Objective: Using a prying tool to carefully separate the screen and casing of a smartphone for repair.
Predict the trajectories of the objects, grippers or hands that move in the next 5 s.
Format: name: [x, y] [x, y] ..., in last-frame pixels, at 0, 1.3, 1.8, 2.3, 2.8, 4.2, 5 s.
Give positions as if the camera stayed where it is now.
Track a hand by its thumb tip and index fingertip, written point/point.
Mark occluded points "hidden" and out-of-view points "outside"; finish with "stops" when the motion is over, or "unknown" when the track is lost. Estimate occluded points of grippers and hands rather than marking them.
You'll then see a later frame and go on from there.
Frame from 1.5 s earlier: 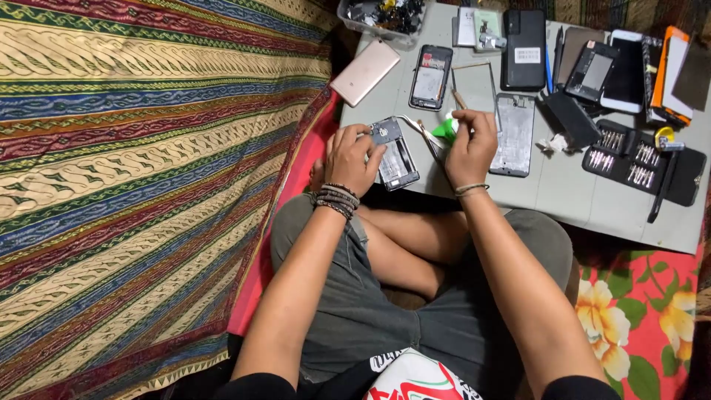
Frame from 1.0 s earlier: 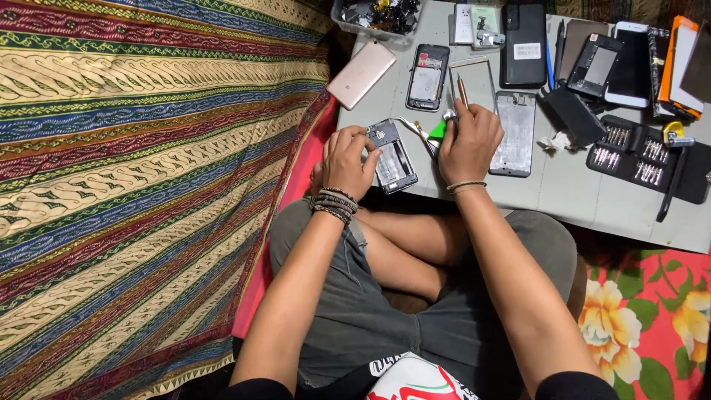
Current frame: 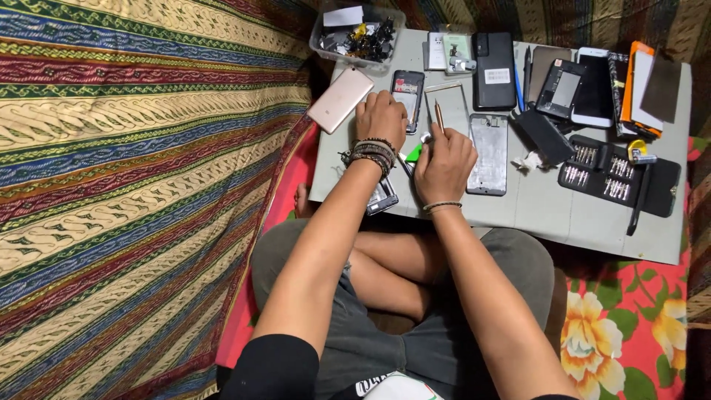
small gold screwdriver: [440, 118] [438, 120] [439, 118] [446, 110] [445, 106] [362, 166] [361, 164]
left hand: [406, 117]/[400, 120] [406, 121]/[404, 121] [376, 139]/[373, 128] [348, 196]/[327, 161] [358, 208]/[336, 160] [364, 210]/[338, 157] [363, 209]/[339, 156]
right hand: [425, 145]/[433, 124] [424, 147]/[432, 128] [424, 148]/[431, 126] [426, 143]/[440, 119] [433, 137]/[442, 114] [367, 169]/[364, 160] [362, 169]/[361, 159]

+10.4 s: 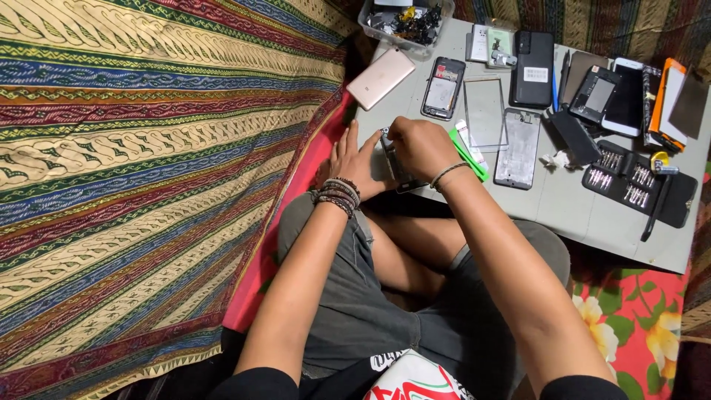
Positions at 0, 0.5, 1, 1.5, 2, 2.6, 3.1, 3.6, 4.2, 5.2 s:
small gold screwdriver: [391, 140] hidden hidden hidden hidden hidden hidden [391, 137] [400, 134] [452, 113]
left hand: [392, 183]/[379, 129] [395, 185]/[377, 132] [386, 182]/[376, 131] [381, 181]/[379, 128] [383, 179]/[380, 129] [388, 182]/[378, 130] [389, 182]/[379, 130] [373, 167]/[376, 140] [380, 154]/[376, 147] [383, 143]/[374, 149]
right hand: [398, 144]/[396, 138] [388, 135]/[388, 131] [384, 137]/[384, 133] [388, 135]/[390, 127] [388, 139]/[389, 128] [394, 140]/[392, 129] [394, 142]/[392, 130] [399, 142]/[395, 133] [404, 144]/[402, 132] [455, 127]/[443, 117]

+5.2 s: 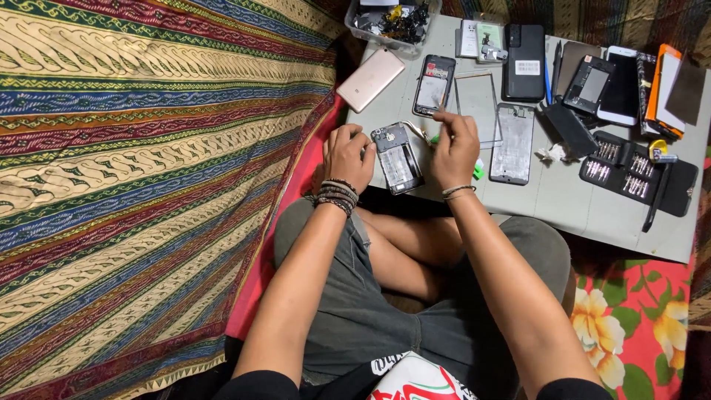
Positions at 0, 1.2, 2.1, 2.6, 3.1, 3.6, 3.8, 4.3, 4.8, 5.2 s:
small gold screwdriver: [441, 112] [472, 97] [471, 98] [467, 99] [467, 99] [445, 105] [435, 136] [409, 132] [393, 132] [391, 132]
left hand: [374, 145]/[365, 151] [410, 119]/[408, 119] [429, 102]/[429, 105] [428, 103]/[429, 105] [397, 125]/[391, 104] [381, 154]/[366, 129] [381, 156]/[370, 134] stops
right hand: [445, 127]/[432, 117] [454, 127]/[464, 104] [452, 130]/[463, 106] [451, 130]/[460, 109] [449, 130]/[458, 106] [446, 126]/[441, 111] [423, 128]/[419, 122] [404, 130]/[404, 131] [404, 130]/[401, 123] [402, 127]/[397, 122]

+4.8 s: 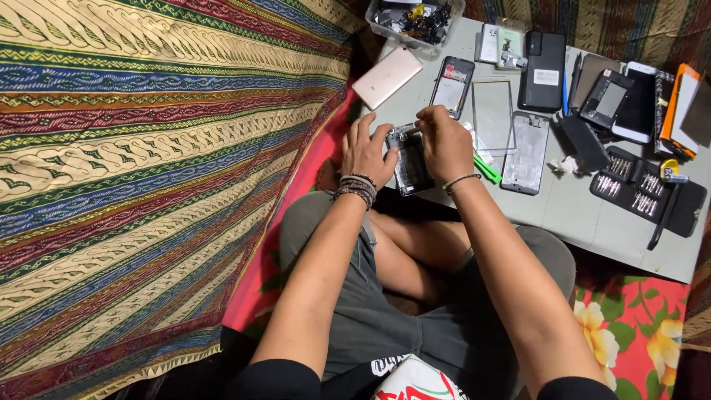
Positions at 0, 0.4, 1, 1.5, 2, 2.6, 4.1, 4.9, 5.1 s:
right hand: [424, 125]/[422, 118] [423, 123]/[418, 117] [420, 124]/[415, 116] [416, 123]/[414, 114] [419, 124]/[421, 113] [414, 123]/[418, 117] [413, 118]/[412, 117] [408, 119]/[414, 117] [412, 120]/[408, 111]

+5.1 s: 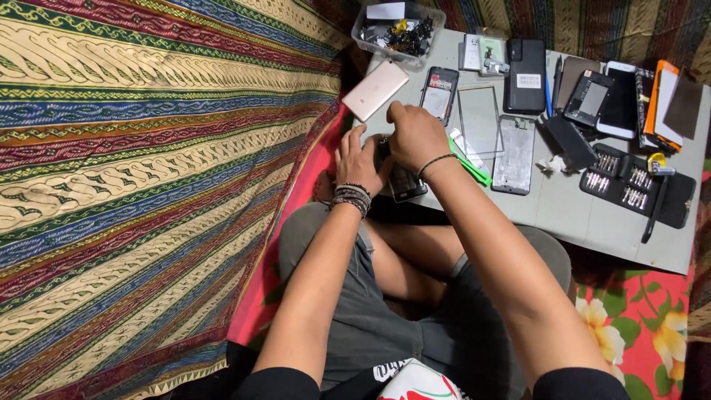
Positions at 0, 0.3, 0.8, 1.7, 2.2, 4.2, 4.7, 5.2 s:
small gold screwdriver: hidden hidden [392, 128] [394, 134] [405, 133] hidden hidden hidden
right hand: [398, 129]/[394, 121] [398, 130]/[399, 125] [394, 130]/[400, 125] [401, 133]/[399, 128] [412, 135]/[409, 126] unknown

